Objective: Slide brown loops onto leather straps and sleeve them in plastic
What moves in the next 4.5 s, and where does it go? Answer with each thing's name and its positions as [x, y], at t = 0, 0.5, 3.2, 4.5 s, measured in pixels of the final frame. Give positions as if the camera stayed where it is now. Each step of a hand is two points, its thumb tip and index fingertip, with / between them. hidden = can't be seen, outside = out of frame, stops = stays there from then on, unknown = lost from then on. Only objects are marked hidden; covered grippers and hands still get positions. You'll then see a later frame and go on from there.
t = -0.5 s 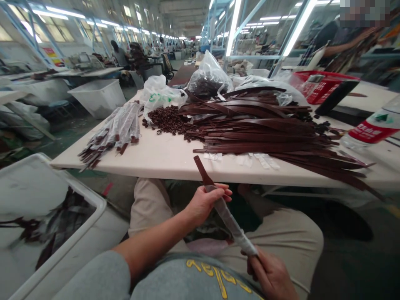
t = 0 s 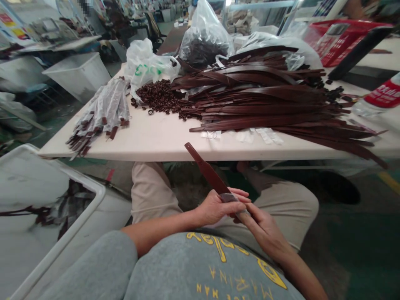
brown leather strap: [229, 200] [255, 209] hidden [270, 214]
translucent plastic sleeve: [241, 212] [275, 225] hidden [299, 240]
left hand: [247, 205]/[250, 200] [214, 175]/[214, 172] [190, 114]/[189, 112] [233, 187]/[231, 181]
right hand: [242, 214]/[234, 209] [284, 227]/[292, 247] unknown

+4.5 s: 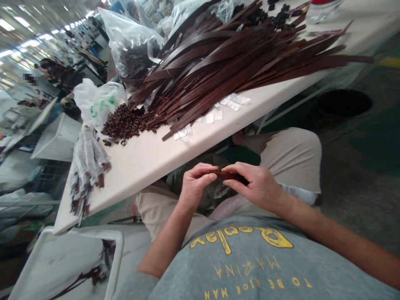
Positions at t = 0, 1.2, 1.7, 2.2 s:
brown leather strap: [262, 183] hidden hidden [225, 198]

